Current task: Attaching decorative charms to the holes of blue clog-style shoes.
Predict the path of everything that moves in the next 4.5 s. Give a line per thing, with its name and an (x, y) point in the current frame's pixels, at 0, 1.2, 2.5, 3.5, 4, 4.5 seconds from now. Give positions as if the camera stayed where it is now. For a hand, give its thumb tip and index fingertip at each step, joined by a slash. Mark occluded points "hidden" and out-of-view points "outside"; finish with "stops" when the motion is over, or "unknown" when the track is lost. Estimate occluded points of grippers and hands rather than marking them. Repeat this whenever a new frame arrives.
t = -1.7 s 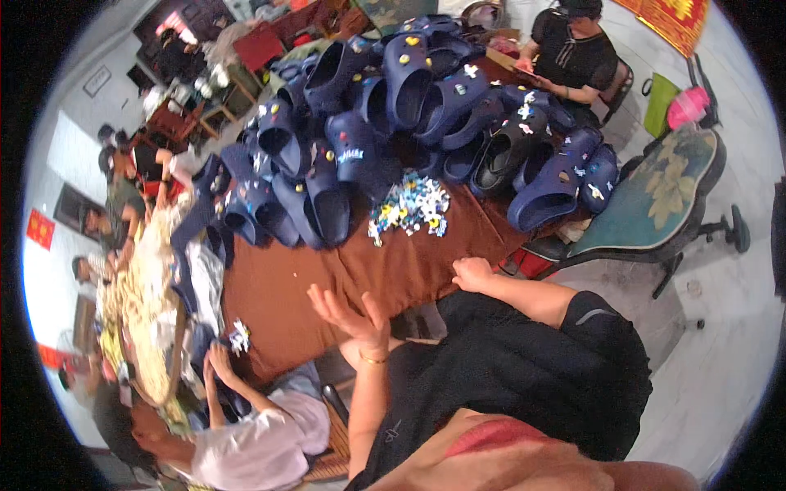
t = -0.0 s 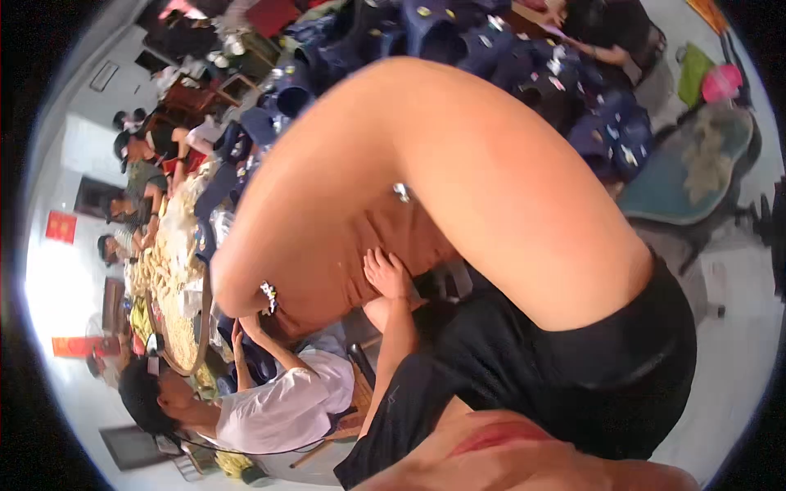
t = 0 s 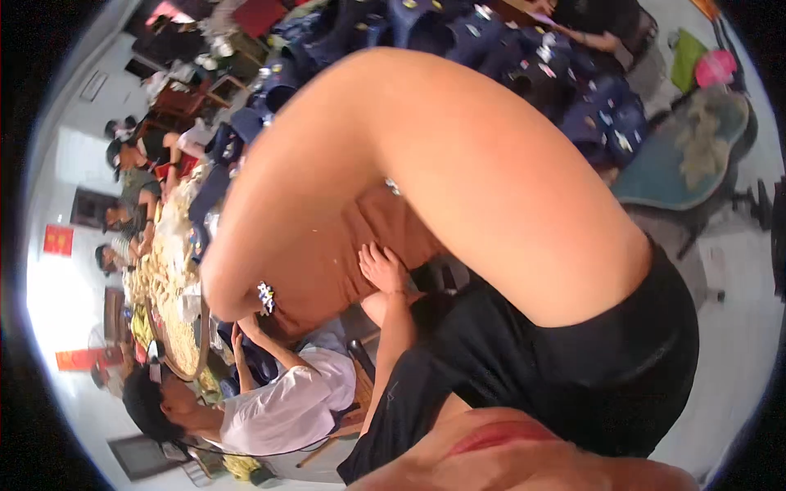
navy blue clog: (457, 43) (457, 43) (457, 43) (464, 37) (465, 28) (406, 219)
white figure charm: (474, 11) (474, 11) (474, 11) (474, 11) (419, 96) (370, 186)
right hand: (270, 295)/(265, 280) outside/(323, 0) (651, 105)/(626, 47) (450, 58)/(489, 44) (478, 38)/(497, 33) (438, 212)/(426, 184)

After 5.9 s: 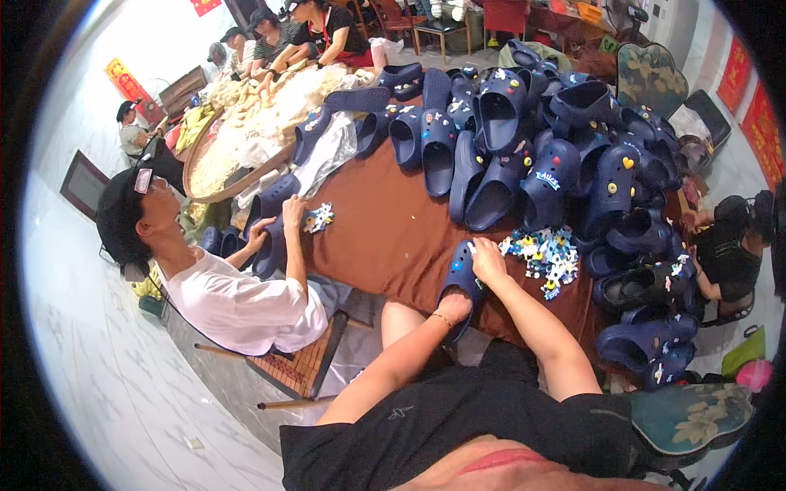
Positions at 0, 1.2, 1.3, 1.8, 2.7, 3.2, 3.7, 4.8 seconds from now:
navy blue clog: (463, 285) (455, 282) (458, 284) (463, 283) (459, 286) (457, 285) (455, 284) (409, 259)
round blue charm: (457, 265) (447, 267) (450, 268) (457, 266) (452, 266) (490, 262) (531, 258) hidden
left hand: (466, 309)/(462, 312) (460, 309)/(456, 310) (461, 311)/(457, 311) (466, 311)/(463, 313) (460, 308)/(457, 309) (465, 300)/(464, 298) (456, 304)/(452, 307) (419, 278)/(413, 275)
right hand: (475, 257)/(477, 242) (474, 285)/(471, 275) (474, 290)/(471, 282) (481, 292)/(481, 289) (511, 245)/(511, 238) (449, 274)/(448, 273) (528, 265)/(528, 257) (526, 204)/(551, 203)

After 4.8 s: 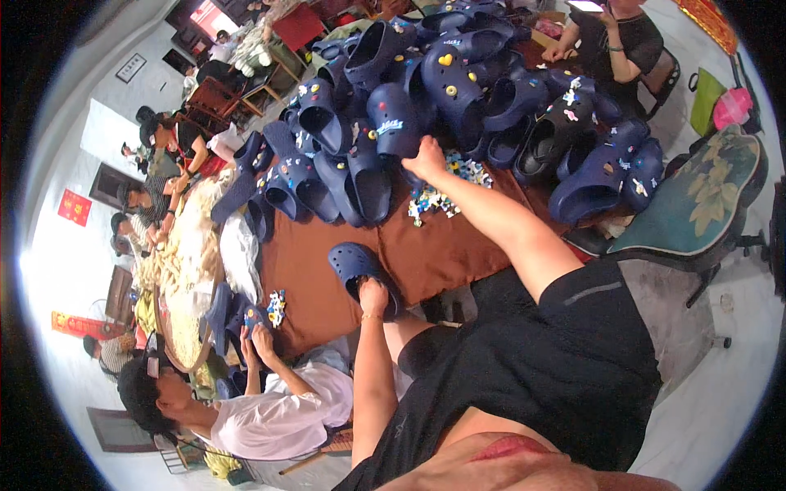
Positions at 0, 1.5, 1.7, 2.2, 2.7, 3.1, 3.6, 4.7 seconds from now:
navy blue clog: (364, 276) (348, 288) stops
navy blue clog: (393, 120) (404, 248) (402, 249) (403, 249) (406, 259) stops
round red charm: (382, 107) hidden hidden hidden (402, 224) hidden hidden hidden
left hand: (381, 284)/(376, 285) (426, 280)/(421, 268) (424, 278)/(422, 270) (424, 276)/(425, 273) (426, 285)/(425, 280) (427, 279)/(427, 276) (422, 279)/(420, 275) (421, 283)/(419, 284)
right hand: (407, 161)/(427, 142) (403, 273)/(400, 259) (396, 270)/(399, 253) (394, 260)/(401, 254) (409, 218)/(411, 230) (394, 211)/(400, 219) (400, 235)/(403, 228) (411, 233)/(408, 225)

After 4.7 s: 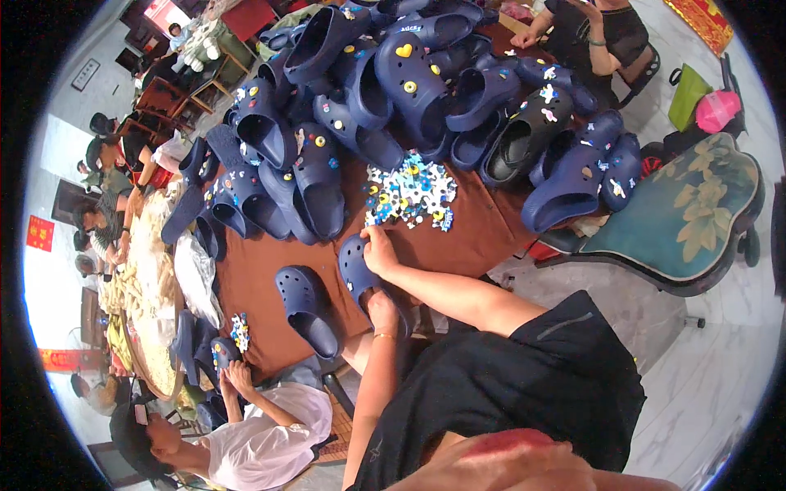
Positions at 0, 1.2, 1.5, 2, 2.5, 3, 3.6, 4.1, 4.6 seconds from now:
left hand: (384, 294)/(382, 294) (395, 288)/(393, 283) (396, 291)/(393, 285) (388, 290)/(388, 292) (378, 294)/(380, 291) stops
right hand: (370, 244)/(366, 236) (355, 291)/(357, 285) (352, 290)/(352, 284) (348, 277)/(355, 272) (369, 251)/(368, 250) (375, 244)/(374, 240) (381, 258)/(372, 249) (393, 257)/(376, 248) (382, 245)/(375, 236)

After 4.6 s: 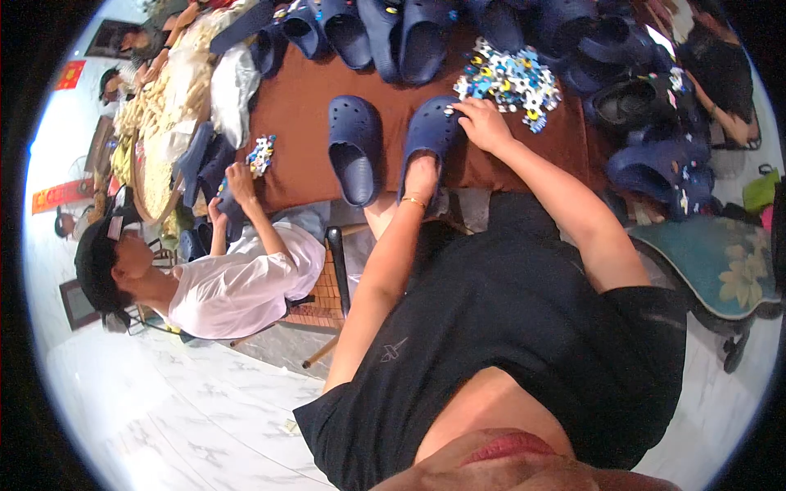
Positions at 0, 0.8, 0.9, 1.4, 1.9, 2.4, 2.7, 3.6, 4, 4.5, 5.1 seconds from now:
red and white oblong charm: hidden hidden hidden hidden hidden hidden hidden (443, 137) (448, 135) (459, 138) (464, 140)
small teal charm: hidden hidden hidden hidden hidden hidden hidden hidden hidden (466, 87) (426, 128)
right hand: (466, 119)/(462, 107) (466, 124)/(467, 109) (447, 127)/(453, 111) (568, 70)/(563, 64) (540, 94)/(540, 92) (515, 115)/(514, 112) (498, 113)/(501, 111) (444, 139)/(458, 136) (479, 108)/(483, 104) (467, 93)/(474, 89) (427, 129)/(437, 125)

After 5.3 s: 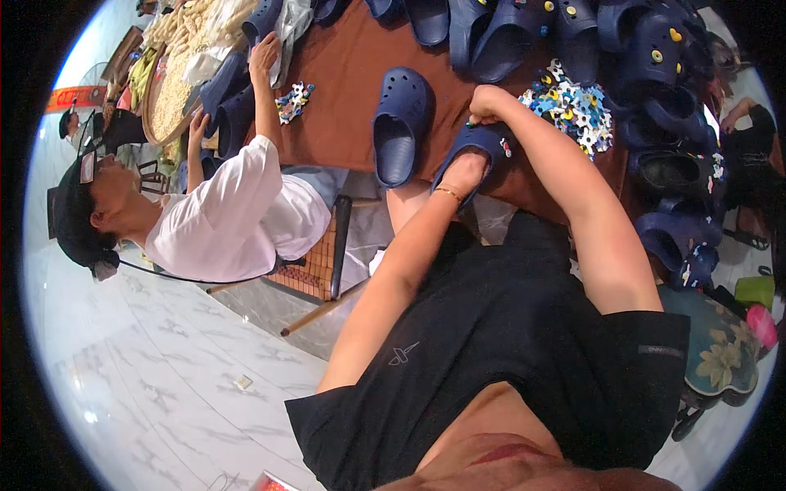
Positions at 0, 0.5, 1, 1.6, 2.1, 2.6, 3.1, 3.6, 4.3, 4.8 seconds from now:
navy blue clog: (478, 150) (484, 146) (468, 158) (470, 153) (478, 143) (434, 125) (412, 118) (411, 117) (407, 108) (405, 107)
small white and yellow charm: hidden hidden hidden hidden hidden (454, 99) (424, 85) (428, 83) (428, 72) (421, 75)
red and white oblong charm: (506, 147) (509, 147) (499, 149) (500, 147) (500, 144) (449, 125) (425, 111) (428, 108) (428, 96) (420, 99)
small teal charm: (472, 123) (476, 117) (468, 124) (468, 126) (467, 121) (417, 108) (391, 104) (392, 98) (393, 88) (389, 89)
left hand: (485, 165)/(482, 169) (485, 164)/(483, 168) (476, 167)/(474, 171) (479, 168)/(477, 169) (482, 163)/(483, 159) (425, 144)/(427, 138) (408, 137)/(412, 131) (428, 147)/(417, 127) (423, 133)/(415, 119) (422, 135)/(413, 124)
right hand: (473, 123)/(484, 123) (480, 120)/(483, 120) (471, 131)/(475, 129) (473, 131)/(479, 131) (502, 108)/(504, 104) (554, 169)/(551, 167) (645, 106)/(703, 101) unknown

